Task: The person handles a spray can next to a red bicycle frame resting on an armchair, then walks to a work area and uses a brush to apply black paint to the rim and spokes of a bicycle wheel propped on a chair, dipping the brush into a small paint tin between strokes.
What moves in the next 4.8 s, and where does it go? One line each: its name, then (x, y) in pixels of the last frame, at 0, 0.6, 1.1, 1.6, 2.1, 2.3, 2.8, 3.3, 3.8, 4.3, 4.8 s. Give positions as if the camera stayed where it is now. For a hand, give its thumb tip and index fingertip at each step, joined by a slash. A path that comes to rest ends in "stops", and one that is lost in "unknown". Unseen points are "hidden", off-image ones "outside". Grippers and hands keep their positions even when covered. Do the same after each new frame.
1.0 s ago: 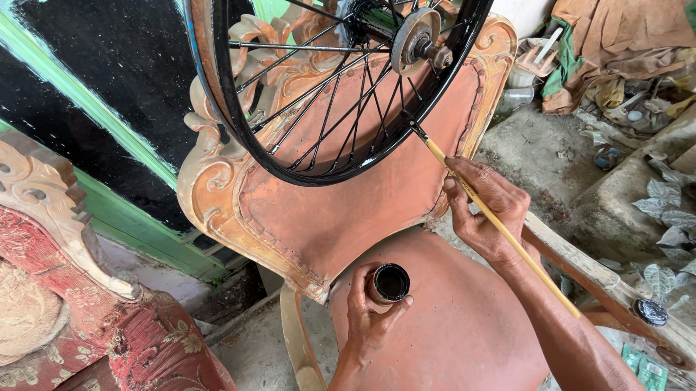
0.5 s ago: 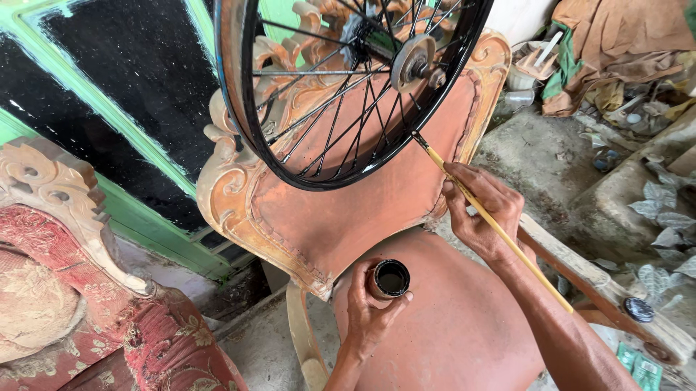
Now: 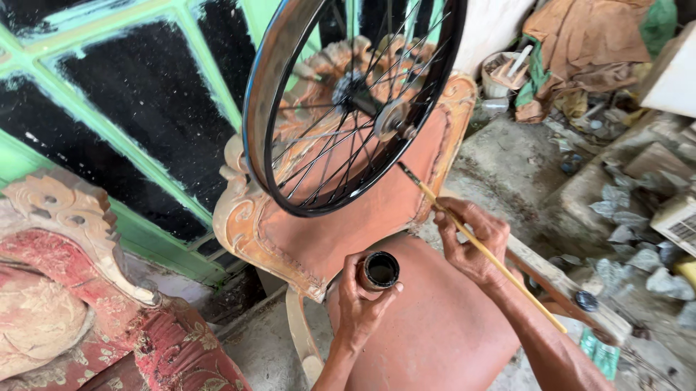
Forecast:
long yellow-handled paintbrush: (482, 248) (560, 232) (609, 189) (553, 120) (555, 79) (561, 88) (539, 98) (551, 90) (601, 122) (632, 151) (649, 156)
small tin of black paint: (378, 270) (397, 242) (406, 221) (390, 226) (394, 230) (394, 229) (399, 224) (397, 220) (387, 220) (399, 233) (407, 228)
left hand: (400, 285)/(376, 258) (426, 257)/(393, 227) (441, 238)/(401, 201) (425, 244)/(385, 203) (428, 251)/(388, 206) (429, 251)/(390, 206) (434, 248)/(393, 202) (434, 244)/(389, 196) (429, 246)/(379, 197) (443, 257)/(392, 209) (453, 254)/(400, 208)
right hand: (442, 209)/(442, 200) (502, 187)/(504, 173) (554, 135)/(560, 118) (509, 67)/(516, 53) (506, 24)/(513, 5) (509, 31)/(517, 15) (495, 35)/(501, 26) (505, 34)/(508, 19) (526, 54)/(534, 30) (555, 86)/(565, 64) (591, 78)/(574, 67)

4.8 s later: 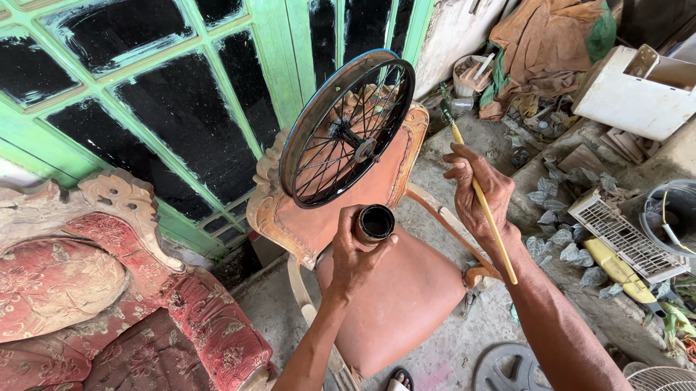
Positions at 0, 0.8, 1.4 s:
long yellow-handled paintbrush: (480, 195) (465, 218) (463, 216)
small tin of black paint: (374, 224) (363, 214) (363, 214)
left hand: (397, 237)/(371, 212) (383, 227)/(361, 203) (385, 229)/(362, 202)
right hand: (457, 159)/(456, 148) (437, 189)/(438, 172) (429, 189)/(431, 173)

